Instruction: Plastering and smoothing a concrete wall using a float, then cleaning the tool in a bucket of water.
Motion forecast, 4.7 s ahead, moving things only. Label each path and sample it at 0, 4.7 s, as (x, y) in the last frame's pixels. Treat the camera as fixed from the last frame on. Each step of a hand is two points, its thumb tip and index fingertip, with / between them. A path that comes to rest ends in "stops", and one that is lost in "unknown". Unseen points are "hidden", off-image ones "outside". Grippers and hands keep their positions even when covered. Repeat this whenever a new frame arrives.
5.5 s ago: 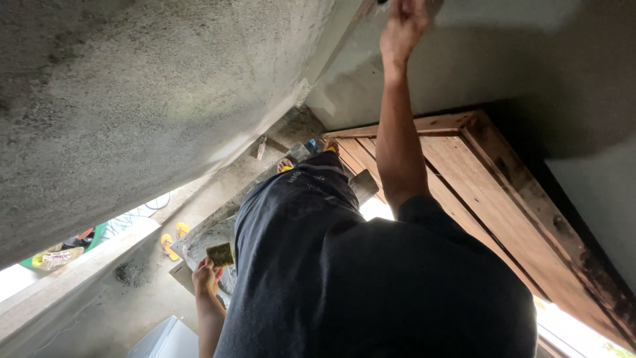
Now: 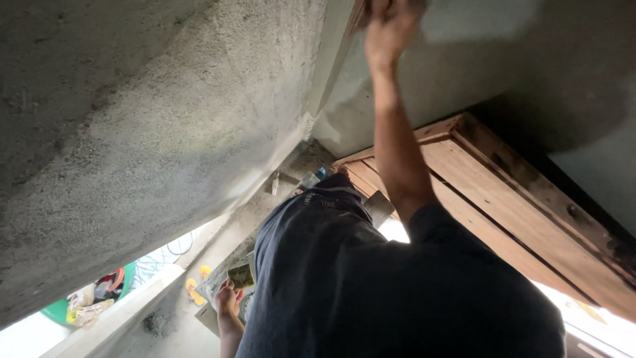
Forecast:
wooden plastering float: (366, 10) (372, 22)
right hand: outside (401, 9)/outside

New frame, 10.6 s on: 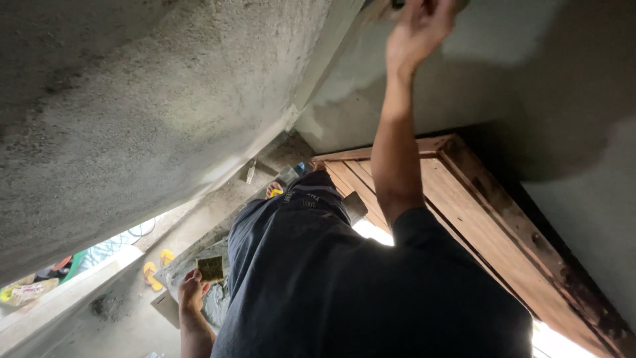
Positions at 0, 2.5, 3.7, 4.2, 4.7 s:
wooden plastering float: (390, 7) hidden hidden hidden (362, 31)
dirty yellow sponge: (210, 268) hidden (224, 269) (221, 271) (216, 275)

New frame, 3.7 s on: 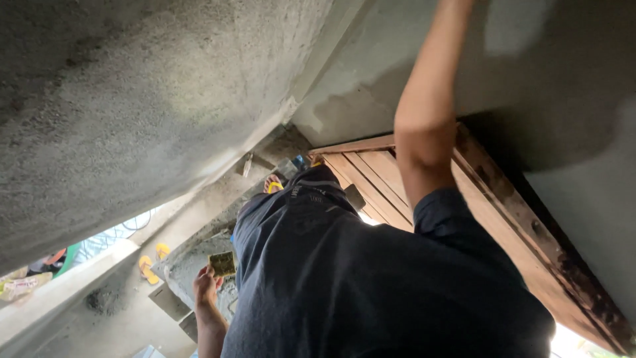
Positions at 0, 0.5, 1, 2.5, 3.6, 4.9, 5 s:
wooden plastering float: hidden hidden (363, 24) (299, 221) (323, 113) (258, 233) (257, 234)
dirty yellow sponge: (222, 264) (219, 266) (214, 270) (279, 301) (292, 293) (281, 252) (280, 254)
left hand: (211, 259)/(215, 259) (206, 263)/(211, 260) (200, 265)/(203, 263) (279, 292)/(265, 303) (291, 287)/(288, 298) (279, 258)/(273, 259) (279, 261)/(272, 260)

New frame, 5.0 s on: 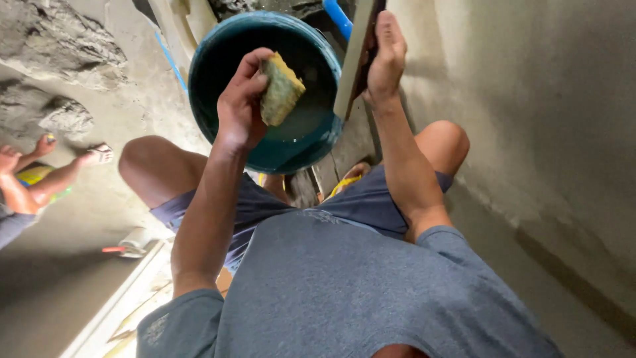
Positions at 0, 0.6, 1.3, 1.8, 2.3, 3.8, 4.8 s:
wooden plastering float: (360, 55) (314, 43) (360, 54) (316, 64) (323, 54) (296, 66) (285, 98)
dirty yellow sponge: (280, 91) (212, 65) (300, 112) (268, 99) hidden (227, 51) (271, 47)
left hand: (264, 79)/(271, 57) (189, 70)/(184, 44) (308, 112)/(301, 111) (269, 108)/(275, 90) (272, 92)/(276, 110) (211, 40)/(224, 39) (273, 69)/(275, 47)
right hand: (383, 23)/(370, 35) (331, 75)/(335, 50) (380, 47)/(369, 28) (335, 73)/(325, 52) (337, 67)/(330, 48) (310, 76)/(303, 67) (301, 85)/(293, 77)

